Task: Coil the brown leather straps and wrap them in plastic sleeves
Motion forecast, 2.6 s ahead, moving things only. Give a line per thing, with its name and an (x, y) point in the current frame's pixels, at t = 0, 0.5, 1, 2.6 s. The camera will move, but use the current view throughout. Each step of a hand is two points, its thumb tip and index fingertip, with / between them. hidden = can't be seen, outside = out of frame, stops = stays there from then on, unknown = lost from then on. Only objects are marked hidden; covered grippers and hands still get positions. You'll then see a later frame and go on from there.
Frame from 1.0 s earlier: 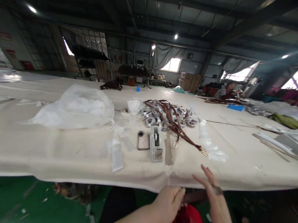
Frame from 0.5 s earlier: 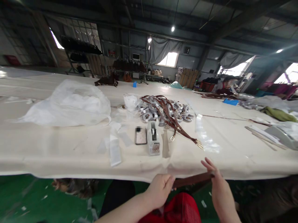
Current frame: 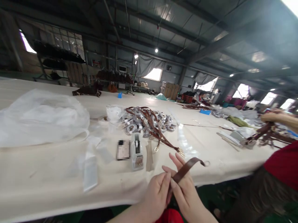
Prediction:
brown leather strap with gold clasps: (177, 178) (178, 167) (184, 153) (143, 189)
left hand: (167, 176)/(169, 196) (173, 168)/(173, 186) (176, 149)/(179, 163) (151, 162)/(151, 173)
right hand: (173, 180)/(166, 169) (174, 167)/(164, 157) (198, 131)/(182, 130) (145, 201)/(140, 199)

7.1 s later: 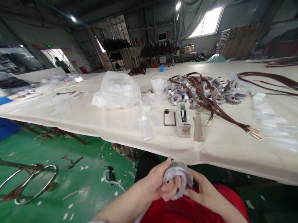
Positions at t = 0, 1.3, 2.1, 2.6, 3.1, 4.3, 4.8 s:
brown leather strap with gold clasps: (177, 178) (183, 181) (181, 179) (192, 205) (184, 181) (191, 183) (179, 185)
left hand: (170, 158)/(178, 187) (188, 190)/(179, 194) (175, 156)/(186, 180) (189, 180)/(189, 171) (187, 174)/(186, 168) (187, 178)/(193, 178) (179, 167)/(182, 175)
right hand: (185, 190)/(180, 173) (194, 181)/(194, 185) (188, 178)/(180, 179) (192, 199)/(192, 198) (194, 182)/(195, 186) (188, 192)/(185, 188) (196, 139)/(193, 134)

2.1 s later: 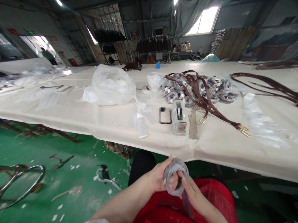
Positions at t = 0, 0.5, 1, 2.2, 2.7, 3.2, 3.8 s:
brown leather strap with gold clasps: (176, 177) (186, 201) (179, 178) (186, 181) (174, 183) (168, 182) (166, 183)
white paper strip: hidden hidden hidden hidden (191, 122) (206, 142) (192, 174)
left hand: (170, 154)/(180, 178) (184, 177)/(184, 168) (182, 172)/(180, 166) (182, 176)/(188, 175) (174, 165)/(177, 173) (167, 164)/(172, 167) (169, 175)/(167, 170)
right hand: (183, 176)/(175, 177) (186, 195)/(186, 194) (189, 180)/(189, 182) (183, 189)/(180, 185) (191, 137)/(188, 132) (224, 141)/(220, 147) (213, 172)/(216, 177)

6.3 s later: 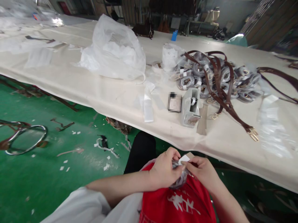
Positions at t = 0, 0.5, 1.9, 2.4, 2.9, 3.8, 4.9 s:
brown leather strap with gold clasps: (179, 177) (178, 176) (168, 172) (170, 165) (173, 160) (174, 150) (195, 158)
white paper strip: (185, 159) (181, 163) (169, 167) (170, 162) (171, 159) (174, 146) (194, 167)
left hand: (181, 167)/(178, 159) (179, 171)/(179, 161) (173, 158)/(173, 160) unknown
right hand: (182, 162)/(184, 168) (181, 163)/(185, 167) (181, 167)/(172, 159) (196, 112)/(193, 114) (193, 122)/(192, 128) (176, 152)/(178, 163) (183, 155)/(185, 160)

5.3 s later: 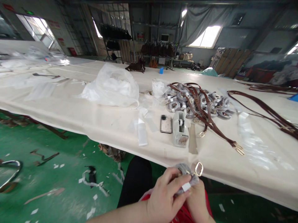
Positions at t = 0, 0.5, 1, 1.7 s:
brown leather strap with gold clasps: (186, 178) (175, 176) (174, 181) (176, 189)
white paper strip: (186, 186) (171, 166) (170, 168) (176, 177)
left hand: (187, 194)/(190, 178) (175, 172)/(175, 163) (173, 172)/(175, 161) (180, 184)/(180, 175)
right hand: (176, 177)/(181, 188) (184, 176)/(184, 167) (178, 178)/(175, 176) (182, 181)/(180, 178)

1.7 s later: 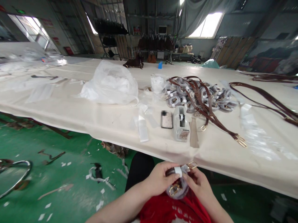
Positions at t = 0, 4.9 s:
brown leather strap with gold clasps: (177, 182) (213, 83)
left hand: (182, 177)/(182, 168) (182, 173)/(181, 178)

